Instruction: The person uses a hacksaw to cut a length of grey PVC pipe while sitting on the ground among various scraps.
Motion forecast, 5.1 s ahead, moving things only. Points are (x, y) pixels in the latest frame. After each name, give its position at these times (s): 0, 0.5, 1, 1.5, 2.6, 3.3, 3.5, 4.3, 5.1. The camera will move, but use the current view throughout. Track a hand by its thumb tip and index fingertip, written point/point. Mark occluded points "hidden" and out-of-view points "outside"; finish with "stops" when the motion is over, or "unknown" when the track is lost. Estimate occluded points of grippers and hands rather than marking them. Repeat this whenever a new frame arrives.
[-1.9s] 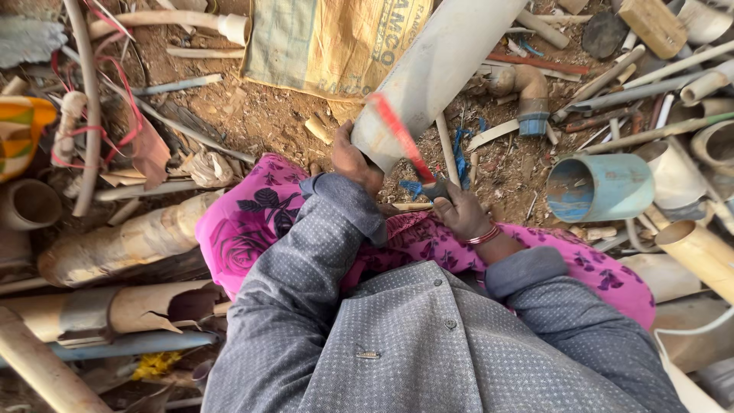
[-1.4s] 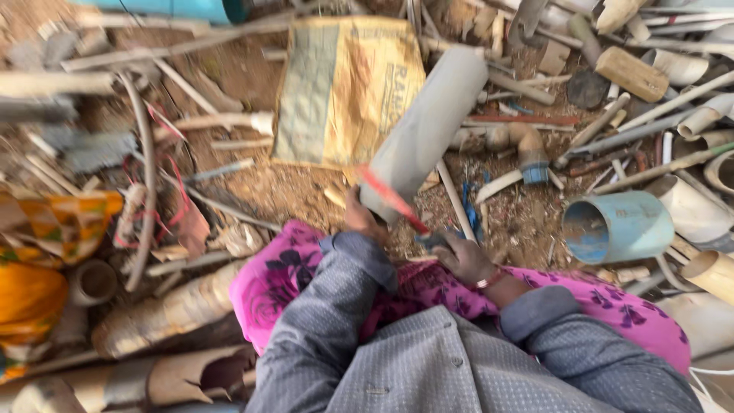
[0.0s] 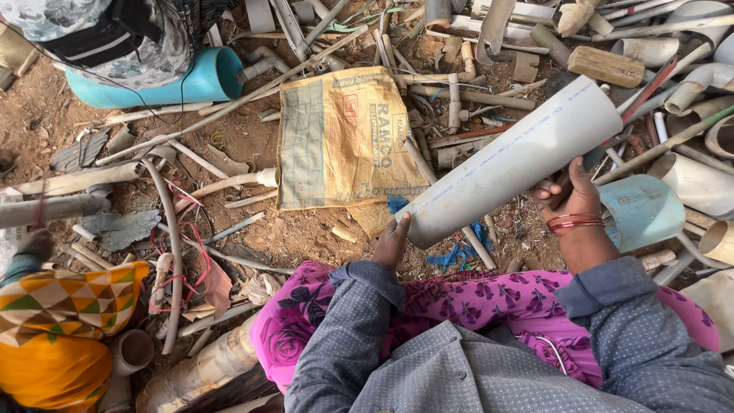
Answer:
grey PVC half-pipe piece: (510, 163) (480, 177) (458, 210) (410, 171) (426, 148) (488, 136) (457, 144) (409, 233) (338, 222)
red hacksaw blade with grey handle: (631, 112) (552, 117) (441, 215) (473, 156) (469, 158) (454, 91) hidden hidden (428, 198)
left hand: (405, 215)/(408, 215) (405, 209)/(416, 203) (413, 218)/(429, 224) (382, 218)/(392, 219) (394, 229)/(400, 236) (418, 249)/(423, 196) (381, 227)/(393, 180) (313, 225)/(344, 147) (281, 231)/(309, 132)
right hand: (584, 159)/(561, 155) (506, 195)/(516, 179) (462, 240)/(472, 217) (501, 211)/(507, 187) (481, 213)/(480, 210) (495, 212)/(491, 188) (497, 221)/(493, 187) (477, 257)/(461, 223) (473, 261)/(470, 229)

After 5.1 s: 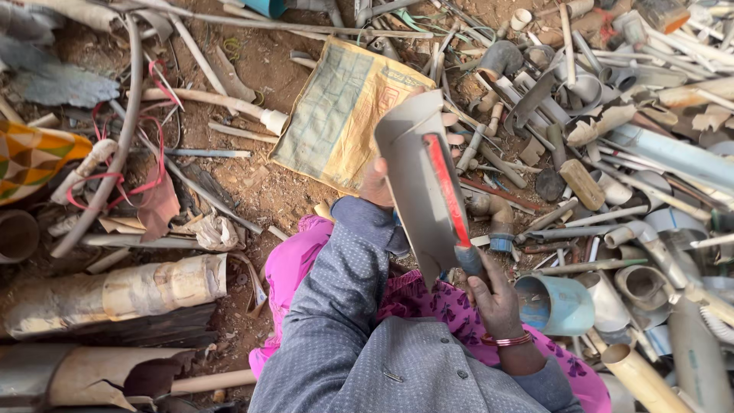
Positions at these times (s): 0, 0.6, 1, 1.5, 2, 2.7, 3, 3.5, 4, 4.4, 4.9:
grey PVC half-pipe piece: (420, 184) (422, 181) (416, 168) (410, 149) (418, 154) (416, 157) (417, 158) (413, 156) (419, 162) (422, 166) (424, 166)
red hacksaw blade with grey handle: (452, 206) (464, 190) (450, 205) (463, 201) (481, 193) (482, 197) (484, 199) (501, 197) (478, 200) (492, 201) (498, 206)
left hand: (379, 163)/(424, 90) (393, 171)/(427, 94) (416, 178)/(415, 93) (430, 192)/(402, 96) (424, 193)/(406, 100) (412, 193)/(410, 100) (416, 197)/(414, 104) (419, 187)/(403, 99) (419, 188)/(412, 104) (412, 194)/(420, 108) (414, 196)/(427, 108)
right hand: (472, 277)/(475, 249) (486, 267)/(479, 237) (475, 282)/(474, 250) (485, 270)/(496, 240) (505, 264)/(521, 235) (514, 267)/(512, 238) (523, 269)/(511, 244) (530, 275)/(522, 242) (507, 269)/(515, 239) (525, 270)/(533, 241) (529, 274)/(535, 244)

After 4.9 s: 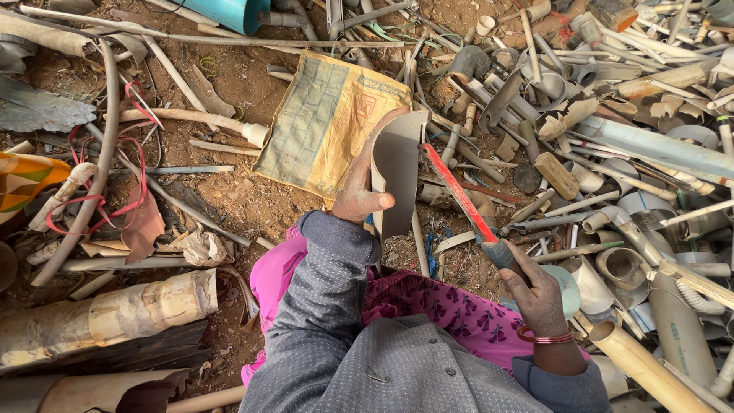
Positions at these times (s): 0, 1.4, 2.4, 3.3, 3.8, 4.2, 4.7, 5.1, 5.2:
grey PVC half-pipe piece: (397, 172) (396, 175) (384, 174) (400, 220) (395, 236) stops
red hacksaw blade with grey handle: (470, 208) (469, 209) (470, 205) (402, 221) (384, 230) (398, 222) (386, 227) (359, 244) (372, 237)
left hand: (389, 201)/(397, 115) (384, 196)/(392, 115) (373, 190)/(377, 103) (353, 179)/(382, 142) (354, 189)/(367, 138) (357, 192)/(369, 141) (356, 192)/(363, 138) (360, 190)/(369, 137) (360, 193)/(374, 140)
right hand: (501, 271)/(506, 243) (501, 273)/(508, 246) (498, 272)/(504, 244) (434, 274)/(437, 243) (408, 296)/(416, 261) (416, 292)/(432, 254) (409, 297)/(421, 260) (403, 311)/(401, 275) (403, 309)/(402, 273)

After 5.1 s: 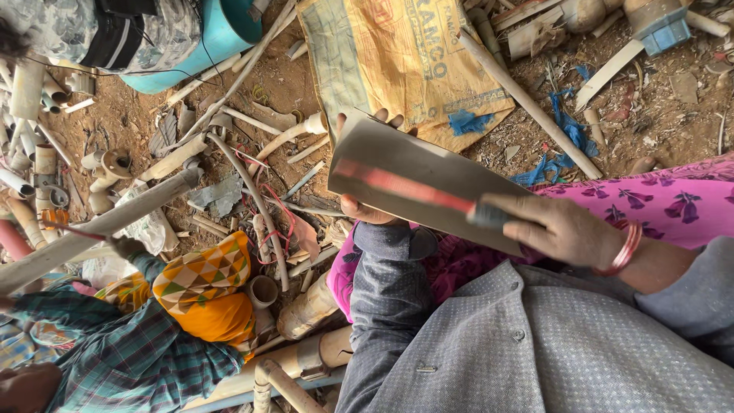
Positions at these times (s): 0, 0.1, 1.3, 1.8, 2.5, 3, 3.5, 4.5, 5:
grey PVC half-pipe piece: (427, 186) (428, 187) (431, 188) (430, 172) (426, 168) (423, 170) (420, 163) stops
red hacksaw blade with grey handle: (424, 195) (432, 180) (443, 164) (435, 186) (436, 189) (448, 148) (439, 185) (443, 160) (437, 186)
left hand: (342, 195)/(340, 118) (344, 197)/(346, 116) (355, 186)/(359, 113) (356, 182)/(347, 118) (350, 181)/(340, 121) (351, 180)/(337, 124) (347, 180)/(330, 123) (347, 181)/(337, 125) (352, 179)/(329, 123)
right hand: (510, 231)/(490, 195) (508, 230)/(488, 192) (508, 210)/(498, 176) (513, 217)/(491, 190) (508, 218)/(487, 191) (514, 185)/(502, 162) (509, 212)/(489, 189) (508, 195)/(492, 178) (506, 213)/(487, 194)

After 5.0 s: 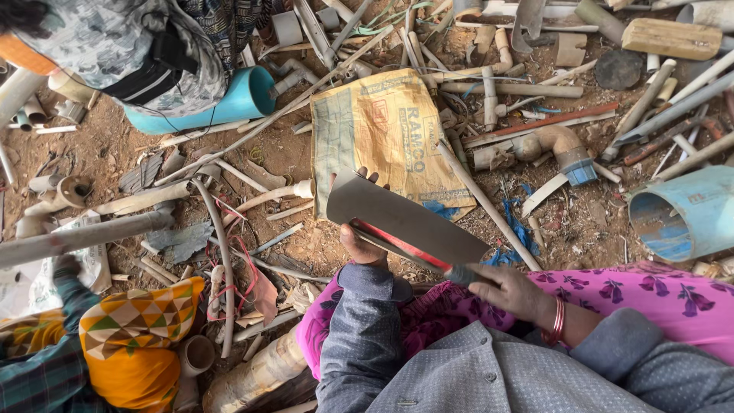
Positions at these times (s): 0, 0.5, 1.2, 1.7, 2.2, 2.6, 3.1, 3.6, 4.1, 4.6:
red hacksaw blade with grey handle: (415, 252) (429, 228) (428, 229) (432, 225) (434, 221) (430, 227) stops
right hand: (473, 288)/(458, 269) (478, 268)/(469, 249) (480, 269)/(468, 251) (481, 268)/(473, 248) (486, 264)/(479, 242) (484, 268)/(478, 246) (484, 271)/(480, 250) (482, 270)/(476, 246) (484, 270)/(479, 248) (487, 270)/(482, 250)

